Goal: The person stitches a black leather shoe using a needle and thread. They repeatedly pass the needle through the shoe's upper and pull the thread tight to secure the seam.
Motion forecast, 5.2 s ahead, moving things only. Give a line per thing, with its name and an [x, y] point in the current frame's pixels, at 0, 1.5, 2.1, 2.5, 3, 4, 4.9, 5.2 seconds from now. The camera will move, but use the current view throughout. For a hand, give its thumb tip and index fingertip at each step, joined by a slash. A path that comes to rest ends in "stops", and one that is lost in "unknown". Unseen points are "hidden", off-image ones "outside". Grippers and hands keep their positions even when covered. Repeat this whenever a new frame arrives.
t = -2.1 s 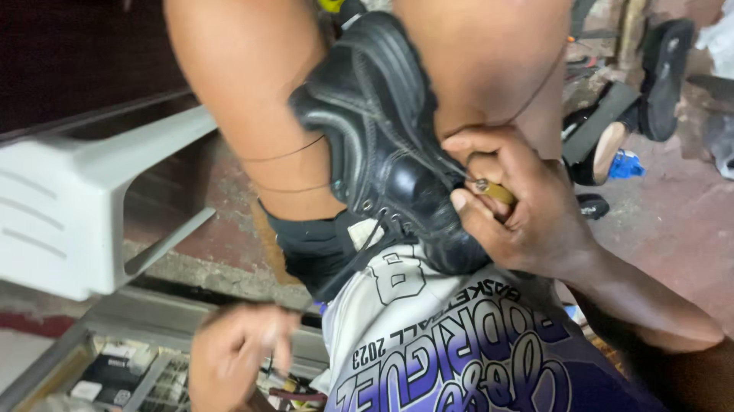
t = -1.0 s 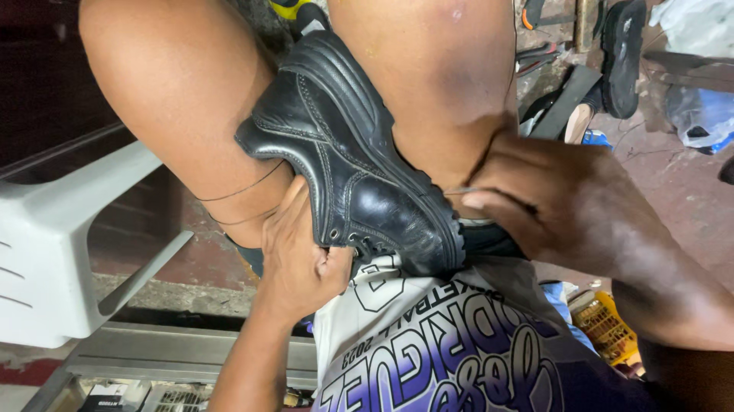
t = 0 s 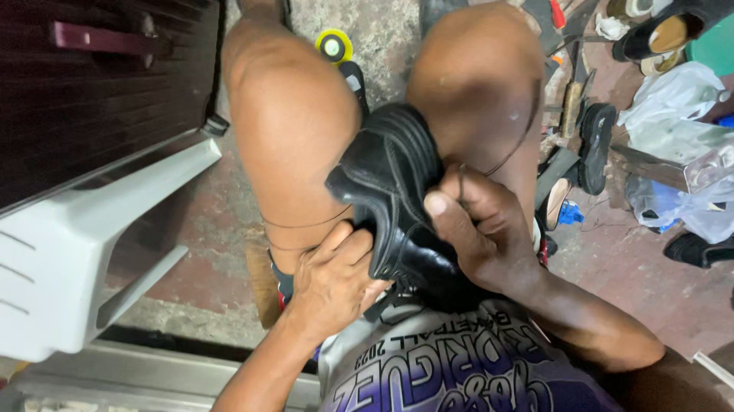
black leather shoe: [399, 204] [388, 210] [394, 206] [403, 204] [404, 207] [403, 198] [421, 205] [425, 206]
stitching awl with yellowish handle: hidden [480, 261] [494, 257] [489, 251] [482, 243] hidden [494, 239] [500, 234]
black sewing thread: [510, 154] [519, 216] [519, 216] [519, 216] [519, 216] [519, 216] [511, 212] [524, 196]
left hand: [393, 281]/[395, 256] [409, 260]/[407, 241] [421, 254]/[414, 238] [430, 246]/[426, 236] [429, 244]/[423, 235] [428, 238]/[427, 233] [214, 308]/[203, 301] [375, 284]/[352, 247]
right hand: [432, 204]/[446, 226] [501, 275]/[477, 256] [503, 279]/[467, 244] [487, 257]/[469, 234] [490, 251]/[477, 239] [468, 237]/[476, 235] [475, 240]/[476, 233] [478, 238]/[483, 234]

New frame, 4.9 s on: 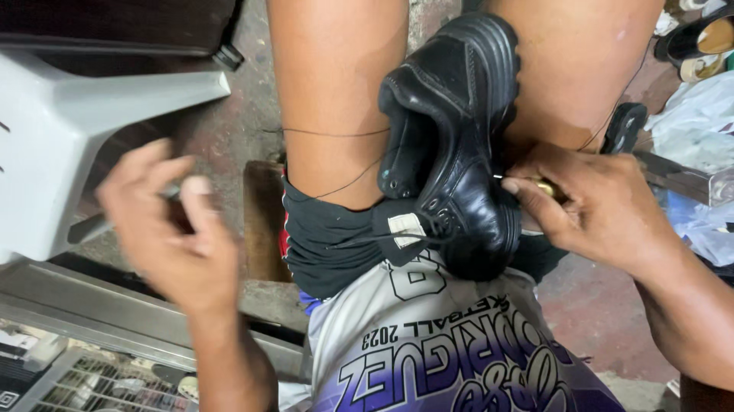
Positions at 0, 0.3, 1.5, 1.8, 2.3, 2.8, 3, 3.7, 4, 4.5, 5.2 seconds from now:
black leather shoe: [456, 147] [465, 142] [447, 134] [448, 131] [449, 139] [453, 135] [456, 126] [456, 126] [450, 122] [461, 125] [443, 133]
stitching awl with yellowish handle: [541, 187] [549, 182] [521, 182] hidden hidden hidden hidden [561, 192] [633, 211] [624, 208] [609, 204]
black sewing thread: [602, 126] [593, 139] [605, 120] [524, 140] [603, 116] [546, 146] [546, 141] [632, 110] [564, 204] [548, 153] [574, 168]
left hand: [210, 186]/[199, 175] [400, 204]/[385, 150] [448, 188]/[455, 175] [443, 190]/[444, 174] [437, 181]/[454, 169] [422, 170]/[436, 151] [402, 167]/[392, 153] [514, 168]/[523, 134] [526, 207]/[547, 117] [564, 231]/[577, 94] [432, 181]/[424, 174]
right hand: [519, 184]/[521, 178] [522, 184]/[528, 181] [521, 189]/[528, 185] [539, 179]/[535, 180] [536, 177]/[548, 172] [596, 184]/[641, 183] [593, 202]/[632, 204] [545, 203]/[559, 184] [577, 215]/[581, 213] [697, 130]/[686, 122] [558, 224]/[565, 152]

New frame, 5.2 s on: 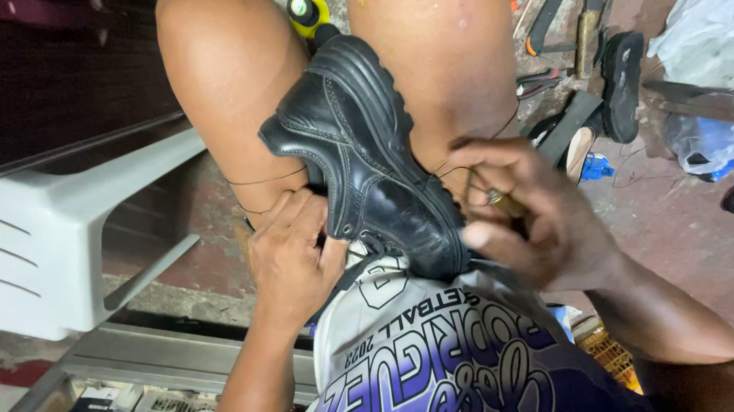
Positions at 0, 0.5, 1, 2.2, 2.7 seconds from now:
black leather shoe: [365, 158] [361, 156] [362, 159] [381, 176] [358, 174]
stitching awl with yellowish handle: [501, 200] [457, 195] [476, 202] [420, 192] hidden
black sewing thread: [470, 169] [494, 133] [508, 125] [426, 87] [469, 142]
left hand: [341, 217]/[330, 213] [231, 216]/[209, 230] [357, 214]/[353, 192] [359, 251]/[334, 240] [387, 222]/[386, 215]
right hand: [459, 231]/[450, 160] [404, 230]/[419, 154] [448, 239]/[447, 153] [377, 170]/[407, 198] [602, 91]/[567, 111]

